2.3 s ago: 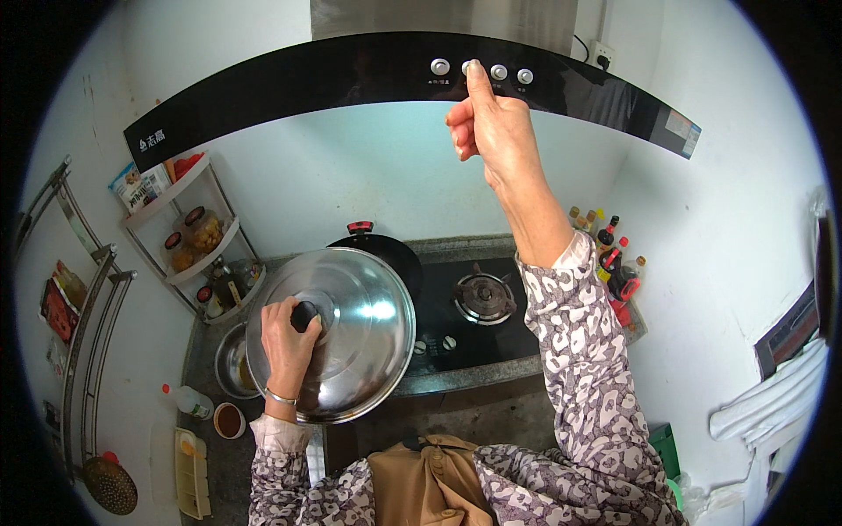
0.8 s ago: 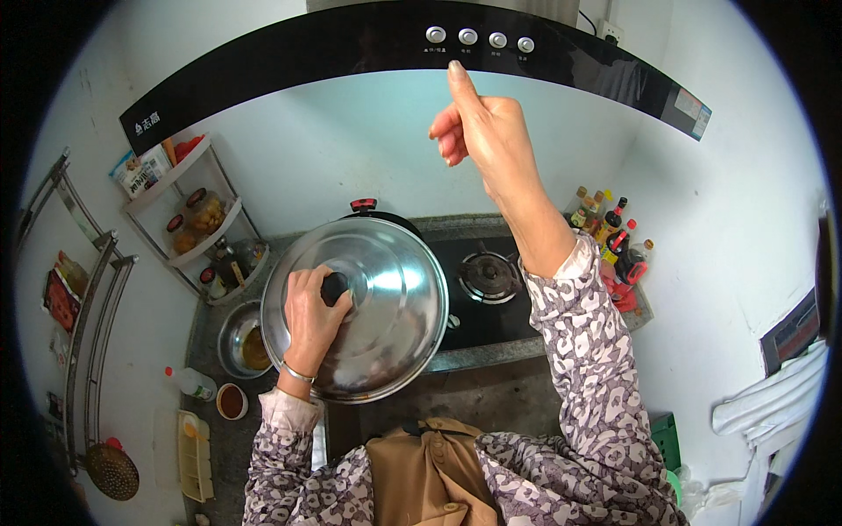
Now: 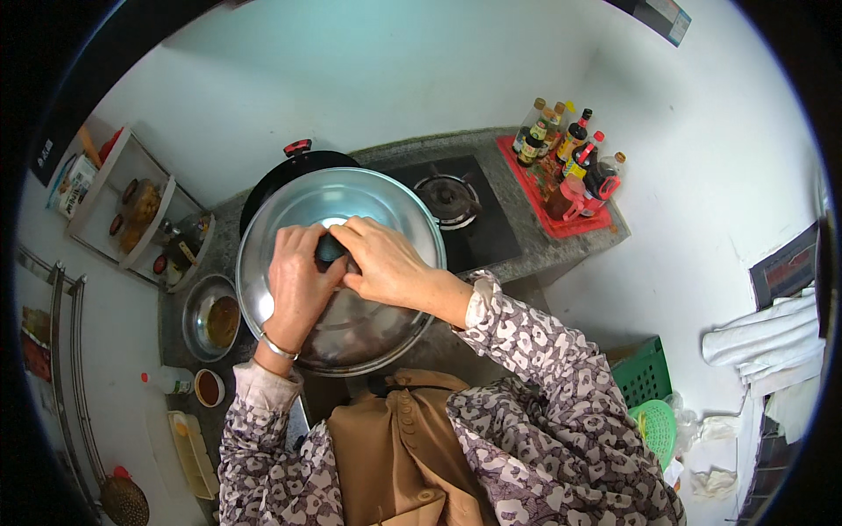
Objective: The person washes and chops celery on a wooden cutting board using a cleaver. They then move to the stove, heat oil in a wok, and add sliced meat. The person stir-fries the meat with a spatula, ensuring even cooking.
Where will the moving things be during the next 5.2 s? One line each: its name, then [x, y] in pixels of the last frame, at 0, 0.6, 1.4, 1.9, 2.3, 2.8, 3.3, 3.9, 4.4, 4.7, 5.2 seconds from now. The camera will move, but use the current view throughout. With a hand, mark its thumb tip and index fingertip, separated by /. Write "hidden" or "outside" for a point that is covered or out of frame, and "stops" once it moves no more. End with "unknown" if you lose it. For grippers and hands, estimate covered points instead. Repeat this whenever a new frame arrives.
steel wok lid with black knob: [341, 270] [449, 240] [477, 223] [478, 220] [480, 218] [468, 232] [470, 238] hidden hidden hidden hidden
left hand: [336, 258]/[326, 231] [469, 262]/[471, 236] [301, 412]/[324, 425] [329, 435]/[351, 442] [331, 452]/[353, 453] [333, 471]/[353, 467] [338, 485]/[353, 479] outside outside outside outside
right hand: [351, 269]/[336, 228] [478, 227]/[493, 206] [491, 206]/[504, 200] [491, 199]/[506, 190] [490, 188]/[496, 183] [462, 200]/[460, 215] [401, 311]/[401, 319] [356, 493]/[361, 492] outside outside outside

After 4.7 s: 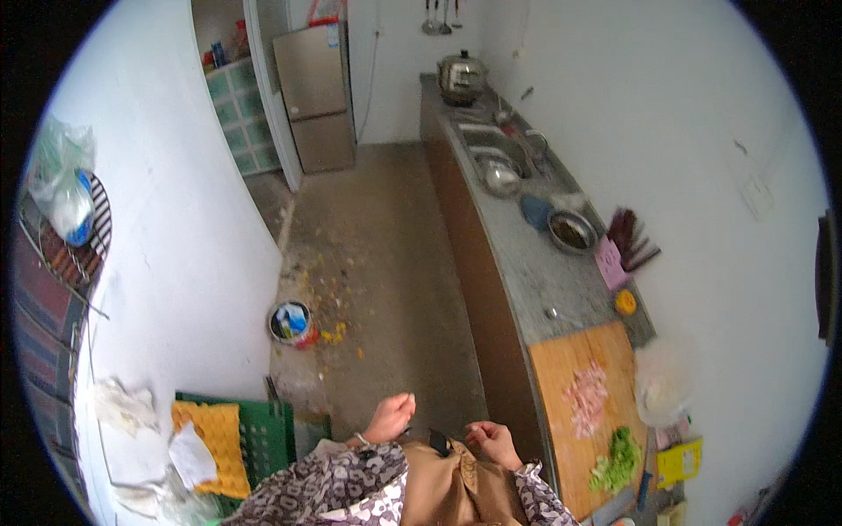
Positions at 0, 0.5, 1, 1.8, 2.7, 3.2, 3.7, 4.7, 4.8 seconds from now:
steel spatula with black and orange handle: [426, 16] [426, 16] [426, 16] [426, 16] [426, 16] [433, 18] [439, 19] [419, 94] [430, 98]
left hand: [413, 398]/[409, 413] [386, 295]/[381, 309] [370, 197]/[370, 209] [384, 123]/[384, 129] [419, 39]/[419, 37] [437, 22]/[435, 21] [442, 19]/[443, 20] [420, 131]/[425, 132] [429, 135]/[433, 136]
right hand: [472, 427]/[467, 429] [404, 303]/[402, 309] [396, 195]/[395, 203] [400, 127]/[400, 132] [446, 131]/[446, 138] [441, 126]/[438, 131] [415, 117]/[412, 122] [400, 131]/[403, 139] [407, 138]/[411, 146]

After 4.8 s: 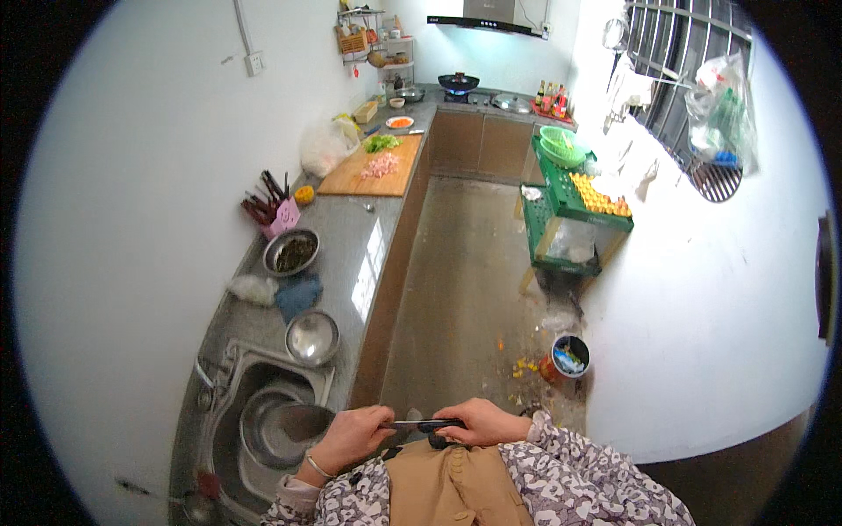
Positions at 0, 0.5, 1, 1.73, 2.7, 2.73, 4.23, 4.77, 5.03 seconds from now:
steel spatula with black and orange handle: [382, 425] [429, 236] [438, 147] [430, 105] [441, 86] [441, 86] [450, 106] stops
left hand: [392, 432]/[389, 418] [413, 270]/[418, 278] [455, 184]/[458, 186] [435, 129]/[437, 130] [444, 107]/[445, 110] [445, 107]/[447, 109] [464, 116]/[463, 117] stops
right hand: [441, 435]/[436, 423] [464, 295]/[460, 301] [460, 196]/[459, 205] [480, 133]/[479, 137] [484, 110]/[485, 111] stops

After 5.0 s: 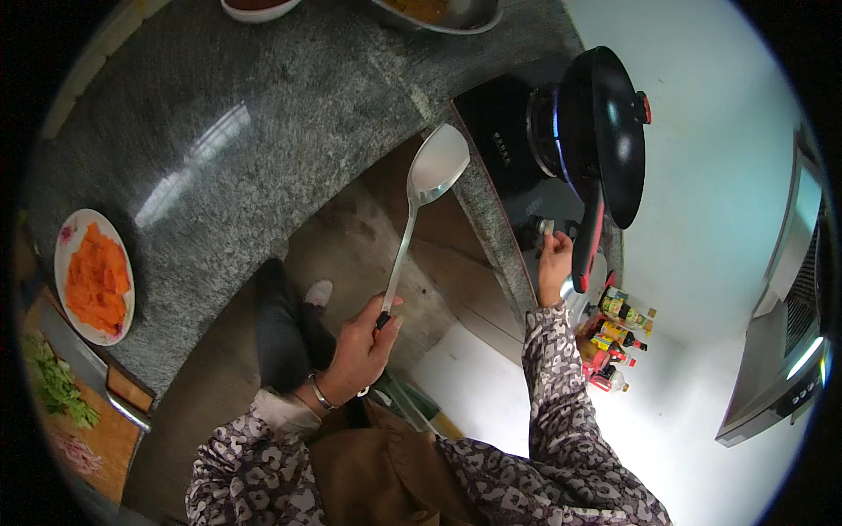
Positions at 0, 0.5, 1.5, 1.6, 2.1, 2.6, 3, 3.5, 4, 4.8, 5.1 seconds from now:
steel spatula with black and orange handle: [407, 237] [471, 223] [640, 277] [639, 275] [632, 261] [624, 270] [621, 273] [615, 269] [612, 266] stops
steel bowl of oil: [434, 13] [434, 13] outside outside [629, 3] [687, 81] [704, 106] [712, 131] [736, 169] [745, 180] [742, 177]
left hand: [397, 320]/[400, 304] [482, 335]/[487, 309] [343, 7]/[340, 20] outside/[345, 13] outside [674, 46]/[656, 33] [702, 70]/[693, 52] [719, 90]/[730, 70] [752, 129]/[772, 129] [758, 136]/[787, 146] [753, 130]/[785, 143]
right hand: [551, 238]/[554, 238] [460, 368]/[435, 359] [604, 341]/[594, 334] [603, 338]/[593, 333] [598, 321]/[590, 321] [591, 331]/[584, 329] [588, 334]/[582, 331] [580, 333]/[575, 333] [577, 331]/[569, 333] [575, 332]/[568, 331] [576, 330]/[572, 325]

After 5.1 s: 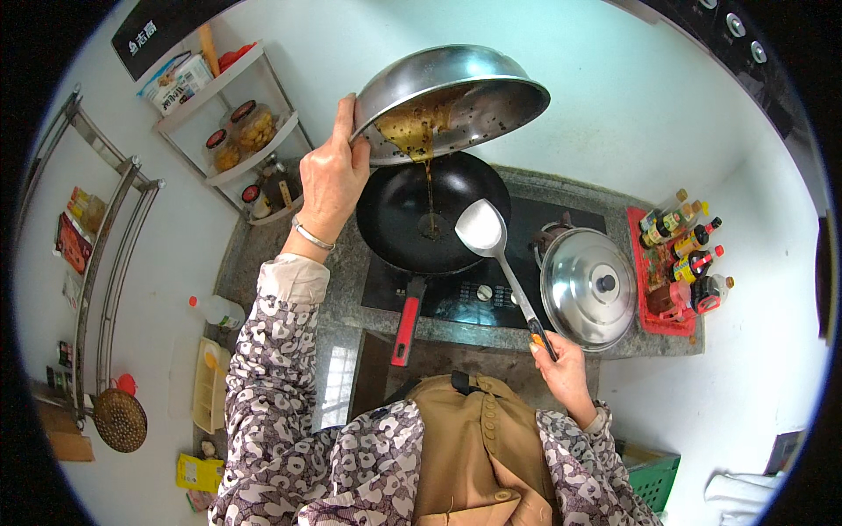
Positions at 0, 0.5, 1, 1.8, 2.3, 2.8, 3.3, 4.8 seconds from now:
steel spatula with black and orange handle: [512, 280] [517, 275] [548, 218] [495, 172] [464, 195] [473, 190] [488, 174] [453, 189]
steel bowl of oil: [449, 105] [444, 106] [440, 103] [421, 105] [415, 119] [401, 132] [405, 141] [405, 128]
left hand: [357, 137]/[351, 94] [354, 136]/[349, 94] [351, 143]/[345, 102] [343, 158]/[327, 127] [342, 158]/[324, 129] [335, 171]/[321, 145] [339, 180]/[327, 155] [339, 168]/[323, 141]
right hand: [533, 346]/[532, 344] [543, 346]/[547, 321] [574, 316]/[585, 280] [528, 256]/[532, 216] [519, 275]/[510, 240] [522, 282]/[524, 247] [527, 264]/[532, 224] [519, 275]/[511, 241]

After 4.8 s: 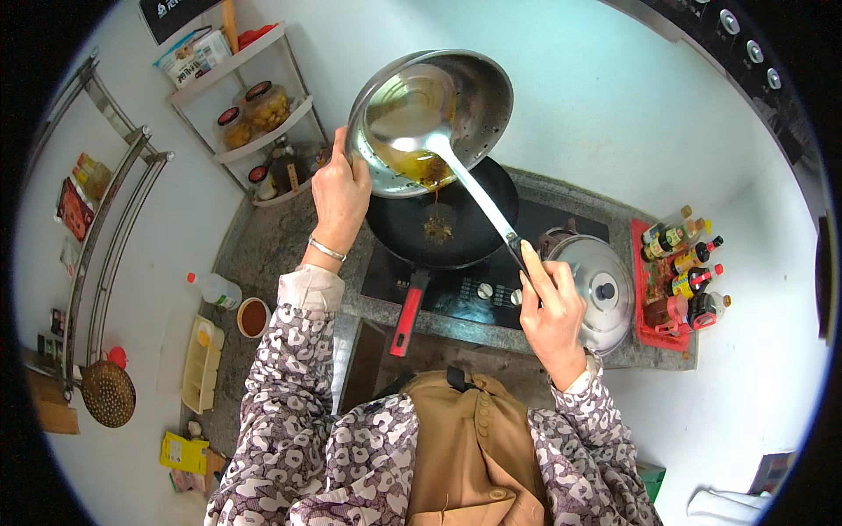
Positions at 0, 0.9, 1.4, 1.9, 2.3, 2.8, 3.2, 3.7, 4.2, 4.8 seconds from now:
steel spatula with black and orange handle: [474, 188] [476, 198] [479, 203] [488, 215] [493, 225] [502, 242] [508, 231] [496, 253] [491, 241] [493, 226]
steel bowl of oil: [429, 122] [430, 123] [435, 123] [435, 124] [434, 123] [416, 123] [385, 129] [341, 149] [311, 201] [309, 241]
left hand: [358, 156]/[344, 127] [360, 161]/[345, 131] [360, 158]/[351, 124] [358, 158]/[349, 121] [358, 157]/[349, 122] [348, 161]/[333, 132] [334, 176]/[325, 162] [320, 197]/[330, 203] [303, 242]/[312, 246] [306, 275]/[312, 278]
right hand: [531, 278]/[527, 245] [534, 274]/[523, 239] [536, 273]/[527, 241] [542, 285]/[535, 255] [550, 297]/[542, 268] [551, 308]/[546, 282] [546, 305]/[550, 273] [543, 299]/[535, 270] [527, 270]/[519, 245] [528, 250]/[517, 228]

